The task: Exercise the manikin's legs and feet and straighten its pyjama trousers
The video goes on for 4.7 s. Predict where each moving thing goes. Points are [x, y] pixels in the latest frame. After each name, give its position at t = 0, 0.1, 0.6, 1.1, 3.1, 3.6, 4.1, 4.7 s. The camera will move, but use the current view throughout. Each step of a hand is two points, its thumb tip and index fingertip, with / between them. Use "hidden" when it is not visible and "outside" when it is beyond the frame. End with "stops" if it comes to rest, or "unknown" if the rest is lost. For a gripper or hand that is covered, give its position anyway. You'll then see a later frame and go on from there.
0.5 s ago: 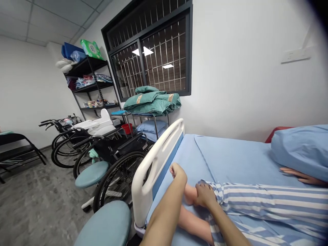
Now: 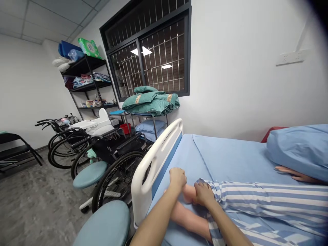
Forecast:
left hand: [184, 176]/[182, 175] [184, 177]/[181, 176] [180, 181]/[180, 178] [181, 183]/[181, 182] [184, 181]/[181, 180] [177, 177]/[177, 176] [180, 178]/[178, 177] [181, 181]/[179, 180]

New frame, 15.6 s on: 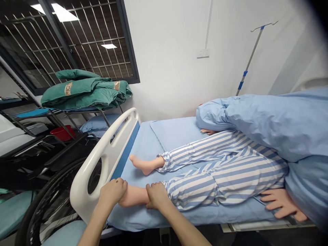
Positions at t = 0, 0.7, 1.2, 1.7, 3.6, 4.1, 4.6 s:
left hand: [121, 186]/[123, 188] [123, 187]/[120, 185] [118, 196]/[123, 187] [123, 181]/[124, 184] unknown

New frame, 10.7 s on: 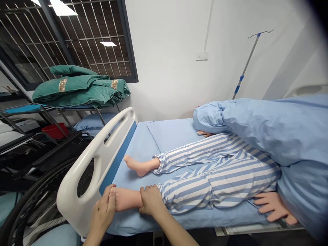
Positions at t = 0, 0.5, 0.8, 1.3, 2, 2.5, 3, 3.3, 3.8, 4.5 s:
manikin's right foot and lower leg: [140, 167] [140, 167] [140, 167] [140, 167] [137, 168] [139, 176] [138, 180] [137, 180] [137, 177] [137, 177]
right hand: [141, 211]/[143, 193] [141, 210]/[143, 194] [141, 210]/[143, 195] [141, 210]/[143, 194] [139, 172]/[140, 162] [143, 182]/[142, 172] [144, 188]/[144, 176] [144, 188]/[144, 175] [143, 186]/[144, 173] [143, 186]/[144, 173]

